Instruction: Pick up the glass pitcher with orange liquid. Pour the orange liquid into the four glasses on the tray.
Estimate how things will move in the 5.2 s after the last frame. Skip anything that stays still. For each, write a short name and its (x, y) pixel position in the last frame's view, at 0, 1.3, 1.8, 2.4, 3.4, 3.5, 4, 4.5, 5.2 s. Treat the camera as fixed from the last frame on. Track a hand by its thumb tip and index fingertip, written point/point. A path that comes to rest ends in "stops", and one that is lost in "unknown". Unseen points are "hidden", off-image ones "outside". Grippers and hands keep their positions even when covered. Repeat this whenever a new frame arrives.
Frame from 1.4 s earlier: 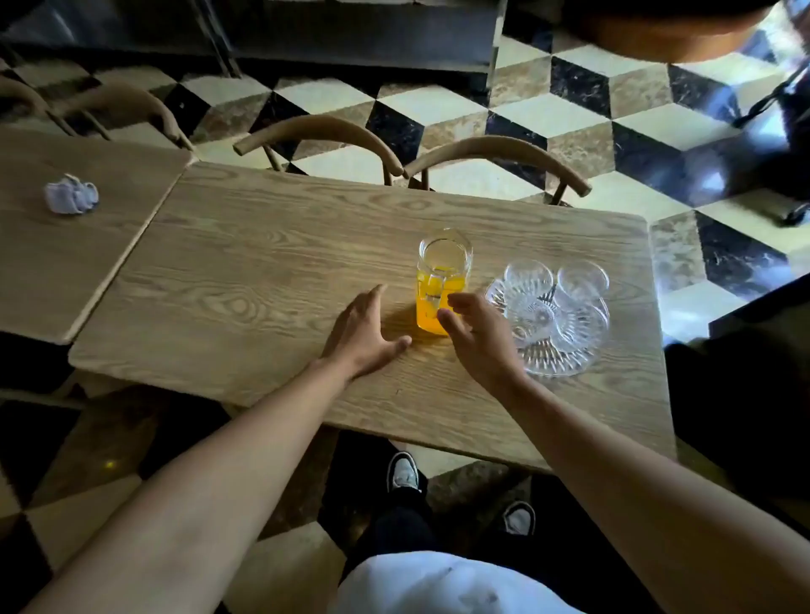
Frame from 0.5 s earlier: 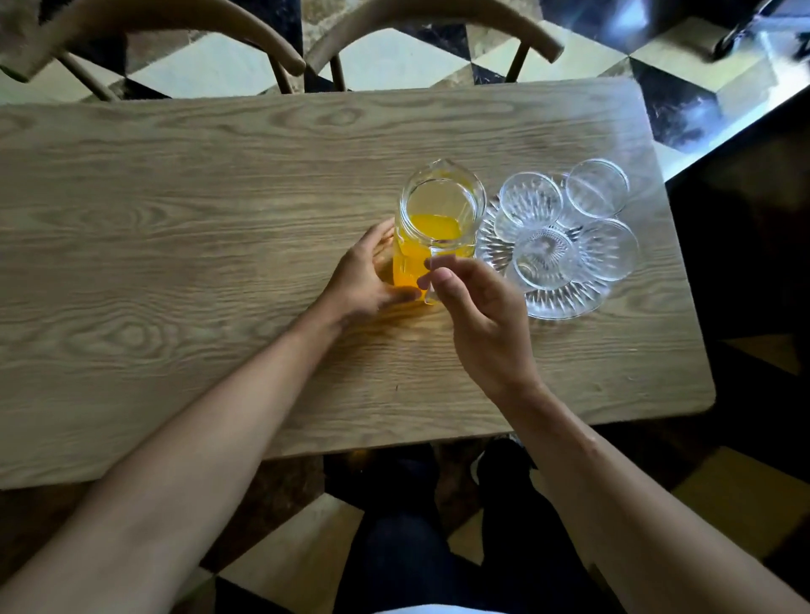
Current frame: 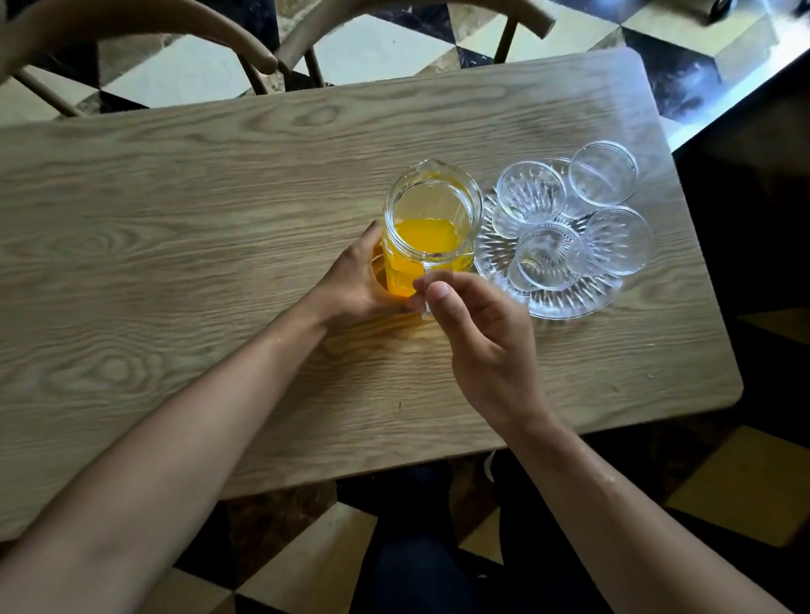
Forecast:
glass pitcher: (429, 238) (557, 348) (744, 350) (770, 334) (737, 323) (733, 323) (736, 319) (742, 317) (749, 311)
left hand: (424, 302)/(408, 246) (538, 411)/(493, 328) (696, 421)/(623, 335) (739, 400)/(656, 321) (729, 372)/(658, 317) (722, 373)/(660, 319) (705, 360)/(679, 333) (715, 355)/(691, 341) (732, 344)/(695, 340)
right hand: (435, 291)/(419, 287) (688, 348)/(619, 374) outside outside (807, 266)/(766, 298) (796, 263)/(757, 295) (776, 244)/(745, 280) (760, 239)/(731, 273) (743, 217)/(724, 258)

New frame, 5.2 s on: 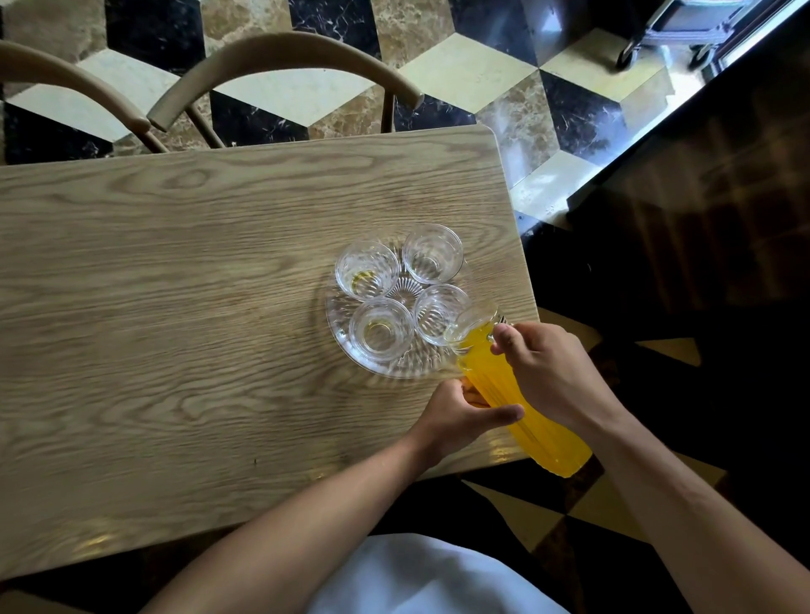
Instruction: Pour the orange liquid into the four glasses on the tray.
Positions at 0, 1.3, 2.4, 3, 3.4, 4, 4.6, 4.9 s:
glass pitcher: (520, 391) (528, 388) (529, 387) (530, 385) (530, 386) (524, 386) (527, 405) (508, 425)
left hand: (520, 413)/(505, 404) (532, 402)/(511, 405) (537, 406)/(515, 402) (540, 403)/(519, 396) (534, 406)/(515, 403) (520, 414)/(509, 402) (518, 430)/(510, 411) (505, 442)/(488, 423)
right hand: (500, 319)/(492, 350) (495, 306)/(493, 342) (494, 306)/(499, 340) (493, 304)/(502, 338) (493, 304)/(501, 340) (501, 314)/(496, 347) (519, 339)/(508, 374) (494, 356)/(484, 390)

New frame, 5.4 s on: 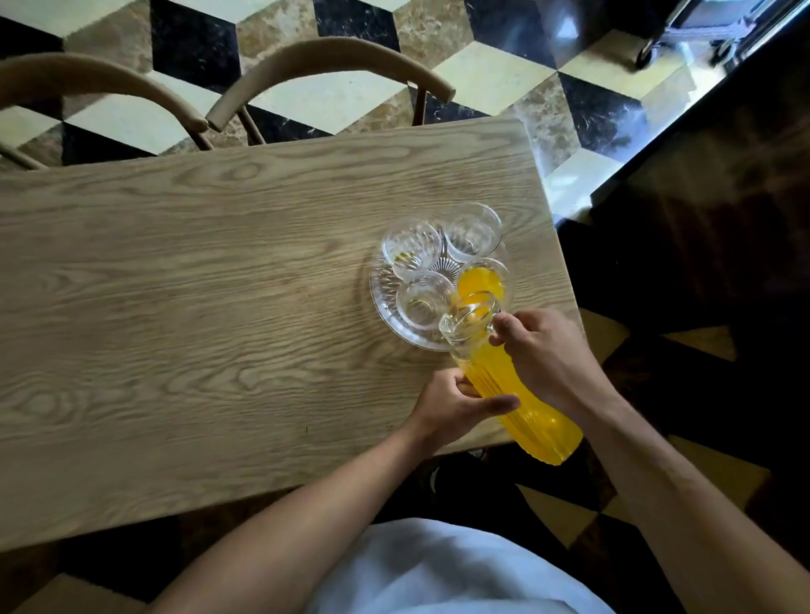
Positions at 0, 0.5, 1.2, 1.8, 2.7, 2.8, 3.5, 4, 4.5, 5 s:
glass pitcher: (511, 379) (499, 375) (498, 367) (495, 363) (494, 360) (494, 360) (496, 361) (498, 365) (497, 365) (499, 358)
left hand: (509, 410)/(499, 398) (506, 392)/(477, 402) (506, 380)/(494, 382) (499, 379)/(493, 373) (499, 375)/(494, 372) (501, 376)/(493, 371) (500, 377)/(492, 374) (501, 382)/(496, 376) (499, 381)/(494, 380) (512, 378)/(483, 389)
right hand: (500, 309)/(488, 338) (482, 298)/(472, 330) (464, 282)/(471, 319) (457, 280)/(468, 317) (453, 278)/(466, 316) (453, 277)/(466, 316) (462, 278)/(463, 307) (451, 280)/(463, 320) (450, 279)/(465, 319) (474, 281)/(471, 316)

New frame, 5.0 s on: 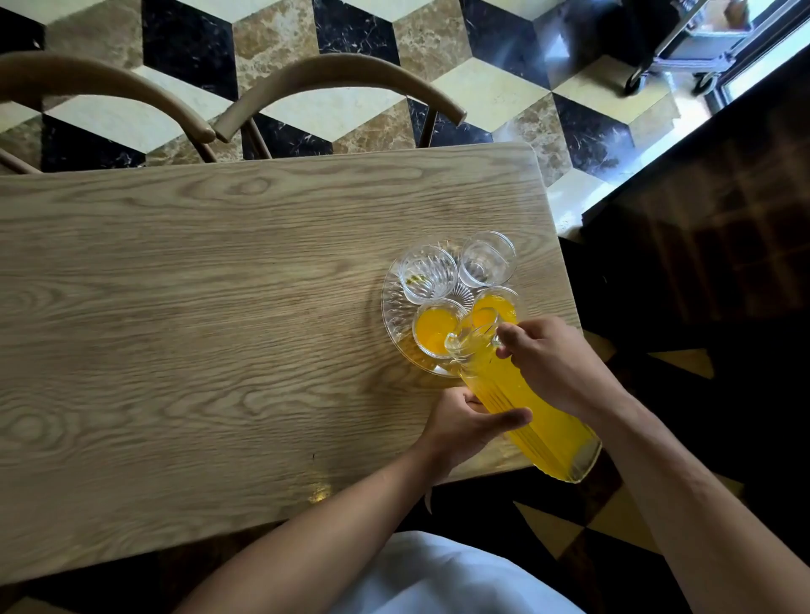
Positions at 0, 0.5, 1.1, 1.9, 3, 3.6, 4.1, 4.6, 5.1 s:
glass pitcher: (523, 396) (607, 402) (667, 358) (628, 261) (592, 252) (596, 246) (592, 244) stops
left hand: (533, 415)/(499, 422) (629, 422)/(551, 415) (664, 368)/(597, 379) (642, 270)/(591, 301) (594, 253)/(565, 289) (599, 244)/(571, 292) (598, 244)/(565, 282) (595, 242)/(566, 281) (605, 236)/(567, 281)
right hand: (502, 321)/(499, 356) (596, 333)/(597, 370) (661, 283)/(662, 322) (599, 211)/(613, 241) (533, 215)/(550, 234) (525, 213)/(541, 232) (520, 213)/(536, 231) (515, 213)/(532, 232) (512, 212)/(532, 231)

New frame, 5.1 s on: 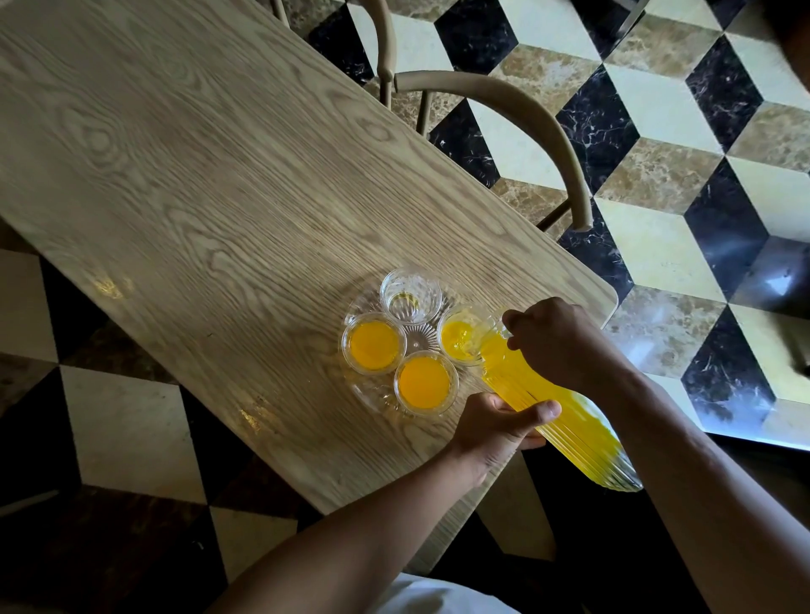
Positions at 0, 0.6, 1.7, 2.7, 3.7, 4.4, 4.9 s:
glass pitcher: (552, 401) (552, 402) (553, 411) (551, 400) (498, 360) (494, 356) (492, 354)
left hand: (563, 407)/(504, 415) (558, 409)/(506, 416) (568, 417)/(510, 423) (564, 415)/(495, 420) (517, 366)/(458, 399) (508, 364)/(457, 378) (503, 358)/(458, 374)
right hand: (505, 308)/(512, 343) (503, 309)/(510, 342) (501, 313)/(510, 350) (537, 311)/(529, 350) (473, 269)/(469, 305) (454, 265)/(467, 299) (448, 263)/(460, 294)

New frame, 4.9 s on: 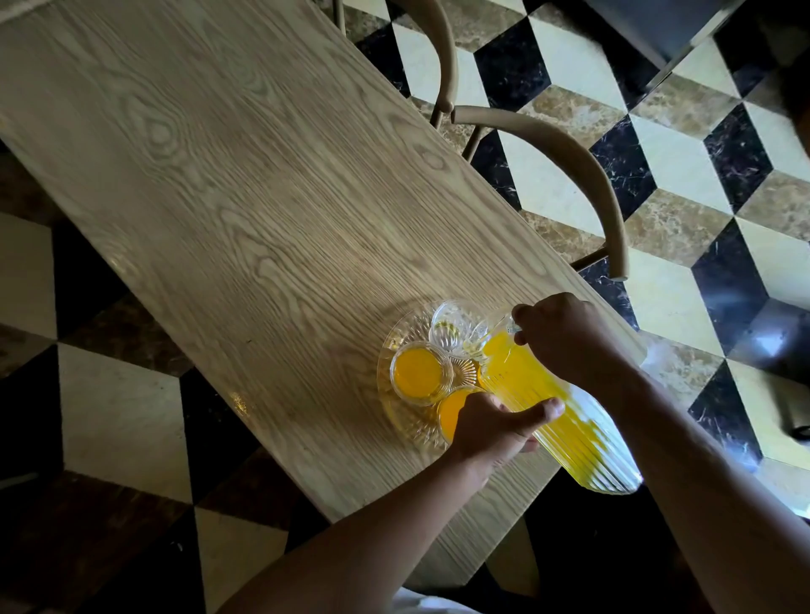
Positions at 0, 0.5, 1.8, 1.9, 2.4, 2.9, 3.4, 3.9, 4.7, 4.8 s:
glass pitcher: (552, 401) (549, 397) (551, 396) (552, 397) (552, 398) (552, 395) (547, 390) (544, 385) stops
left hand: (563, 407)/(508, 415) (560, 400)/(506, 409) (562, 394)/(530, 414) (559, 396)/(529, 415) (556, 397)/(529, 416) (564, 391)/(534, 410) (561, 384)/(544, 404) (553, 384)/(548, 402) (550, 382)/(548, 401) (557, 380)/(549, 401)
right hand: (519, 307)/(523, 337) (509, 305)/(512, 333) (513, 299)/(515, 323) (510, 301)/(513, 325) (505, 303)/(510, 328) (507, 297)/(510, 321) (497, 299)/(505, 323) (491, 291)/(500, 310) (484, 296)/(495, 310) (485, 294)/(495, 310)

